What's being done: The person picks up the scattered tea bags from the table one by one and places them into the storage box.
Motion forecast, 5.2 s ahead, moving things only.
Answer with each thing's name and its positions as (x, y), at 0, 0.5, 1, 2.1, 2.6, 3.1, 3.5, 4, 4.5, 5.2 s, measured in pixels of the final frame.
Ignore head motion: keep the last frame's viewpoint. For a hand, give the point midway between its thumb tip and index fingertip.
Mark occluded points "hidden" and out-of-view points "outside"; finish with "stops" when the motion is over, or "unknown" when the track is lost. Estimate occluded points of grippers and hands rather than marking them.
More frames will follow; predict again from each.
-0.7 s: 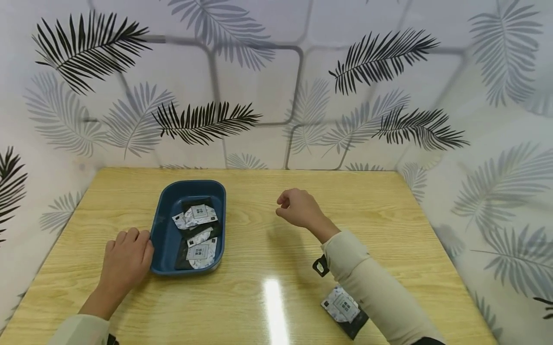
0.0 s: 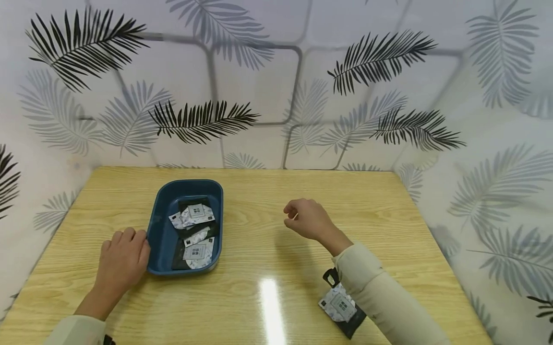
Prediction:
black and white tea bag: (342, 310) (342, 310) (342, 310) (342, 310) (342, 310) (342, 310) (343, 311) (338, 302) (336, 286) (327, 268)
right hand: (287, 215) (309, 237) (323, 253) (337, 278) (336, 280) (336, 281) (336, 281) (328, 275) (330, 259) (321, 243)

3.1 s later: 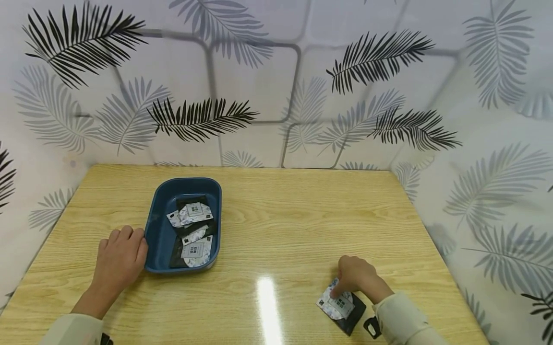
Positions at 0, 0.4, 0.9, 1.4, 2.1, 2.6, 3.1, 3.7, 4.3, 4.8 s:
black and white tea bag: (341, 307) (342, 308) (337, 298) (336, 281) (327, 262) (320, 253) (311, 242) (295, 225) (283, 218) (268, 214)
right hand: (334, 279) (334, 279) (326, 273) (328, 257) (319, 242) (313, 233) (305, 223) (290, 207) (279, 201) (266, 197)

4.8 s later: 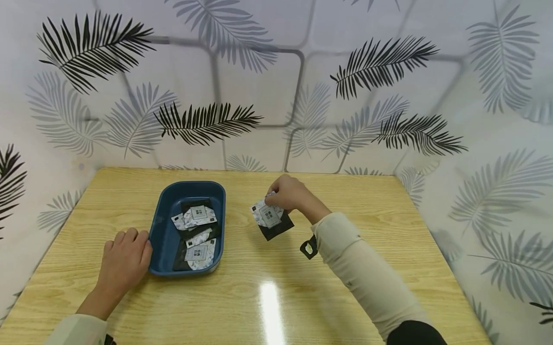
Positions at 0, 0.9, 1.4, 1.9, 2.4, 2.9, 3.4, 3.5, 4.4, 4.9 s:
black and white tea bag: (271, 218) (248, 217) (234, 220) (223, 223) (213, 228) (201, 234) (193, 239) (192, 240) (183, 245) (182, 246)
right hand: (270, 200) (248, 200) (236, 203) (227, 206) (216, 209) (210, 216) (203, 221) stops

